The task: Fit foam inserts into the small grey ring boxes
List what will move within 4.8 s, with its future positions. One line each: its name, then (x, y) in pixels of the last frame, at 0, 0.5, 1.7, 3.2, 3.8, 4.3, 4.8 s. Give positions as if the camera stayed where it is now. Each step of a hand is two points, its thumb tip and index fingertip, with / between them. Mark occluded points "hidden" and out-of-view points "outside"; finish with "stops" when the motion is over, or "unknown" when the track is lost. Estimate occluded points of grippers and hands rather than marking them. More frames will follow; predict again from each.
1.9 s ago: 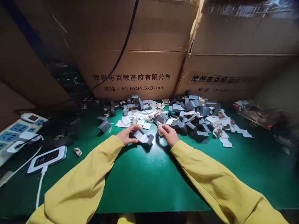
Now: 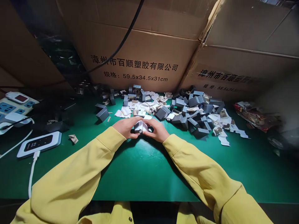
right hand: (143, 133)/(141, 121) (144, 134)/(142, 124) (146, 137)/(144, 127) (144, 134)/(142, 135) (143, 137)/(142, 136) (143, 137)/(140, 133) (147, 139)/(142, 137)

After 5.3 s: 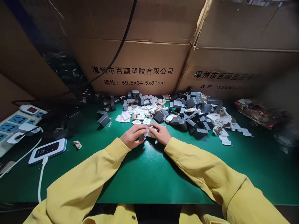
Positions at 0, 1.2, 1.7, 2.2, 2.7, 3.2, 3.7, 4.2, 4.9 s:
small grey ring box: (146, 133) (149, 131) (148, 131) (148, 130) (151, 131) (149, 127) (181, 110) (198, 112) hidden
left hand: (144, 138)/(148, 132) (145, 137)/(148, 128) (148, 138)/(146, 126) (144, 130)/(144, 124) (147, 138)/(151, 127) (146, 134)/(148, 122) (175, 117)/(184, 106) (225, 130)/(239, 123) (225, 139)/(231, 130)
right hand: (149, 128)/(147, 127) (151, 127)/(148, 125) (153, 124)/(154, 125) (154, 124)/(154, 115) (148, 133)/(149, 135) (153, 129)/(152, 128) (181, 116)/(178, 109) (243, 113)/(240, 109) (228, 93)/(218, 95)

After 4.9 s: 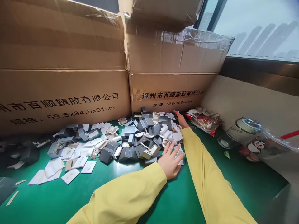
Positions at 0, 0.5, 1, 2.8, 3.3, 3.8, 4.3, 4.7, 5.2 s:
heap of grey boxes and white inserts: (133, 139) (117, 145) (83, 151) (73, 165) (76, 155) stops
small grey ring box: hidden hidden hidden hidden (33, 208) outside (74, 198) (120, 182) (139, 156)
white square liner: hidden hidden hidden outside outside (116, 186) (118, 176) (134, 157) (151, 147)
left hand: (181, 167)/(185, 154) (170, 168)/(170, 154) (110, 174)/(111, 172) (73, 196)/(64, 169) outside/(35, 201) (92, 211)/(115, 202) (67, 187)/(88, 197) (114, 171)/(128, 181) (132, 150)/(141, 153)
right hand: (177, 111)/(172, 112) (157, 123)/(154, 121) (125, 139)/(123, 136) (128, 162)/(123, 163) (126, 164)/(122, 161) (113, 176)/(115, 174) (117, 170)/(115, 168) (138, 152)/(139, 149) (153, 145)/(155, 145)

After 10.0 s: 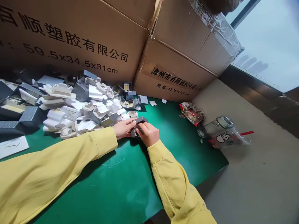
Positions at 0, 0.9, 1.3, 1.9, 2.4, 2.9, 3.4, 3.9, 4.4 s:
small grey ring box: (138, 126) (137, 127) (137, 126) (137, 126) (123, 121) (117, 116) (128, 127) (120, 145) (120, 146)
white square liner: hidden hidden hidden hidden (123, 120) (117, 116) (127, 127) (120, 143) (121, 144)
left hand: (139, 122)/(141, 118) (138, 122)/(140, 120) (137, 122)/(140, 119) (137, 123)/(140, 120) (119, 116)/(126, 114) (112, 111)/(125, 114) (125, 121)/(134, 121) (119, 134)/(131, 134) (119, 137)/(130, 139)
right hand: (136, 127)/(137, 126) (135, 127)/(137, 125) (135, 129)/(137, 125) (134, 129)/(135, 127) (141, 122)/(138, 124) (128, 125)/(132, 125) (133, 123)/(132, 125) (120, 125)/(120, 121) (136, 117)/(134, 119)

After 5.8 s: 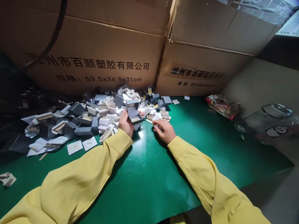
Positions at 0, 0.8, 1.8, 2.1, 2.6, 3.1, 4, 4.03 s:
small grey ring box: (134, 113) (156, 128) (157, 128) (157, 129) (154, 127) (148, 129) stops
white square liner: (133, 113) (155, 127) (156, 127) (156, 127) (153, 127) (147, 128) stops
creased white liner piece: (176, 101) (176, 101) (172, 108) (171, 110) (175, 116) (182, 112) hidden hidden
small white liner piece: (187, 98) (187, 98) hidden hidden hidden (188, 115) hidden hidden
left hand: (128, 110)/(134, 108) (152, 124)/(154, 119) (153, 123)/(157, 120) (153, 123)/(157, 120) (149, 123)/(157, 122) (143, 124)/(152, 126) stops
right hand: (156, 126)/(152, 122) (187, 108)/(184, 108) (170, 104)/(168, 102) (172, 110)/(170, 108) (177, 116)/(176, 113) (187, 112)/(189, 108) (151, 117)/(147, 112) (151, 117)/(147, 112)

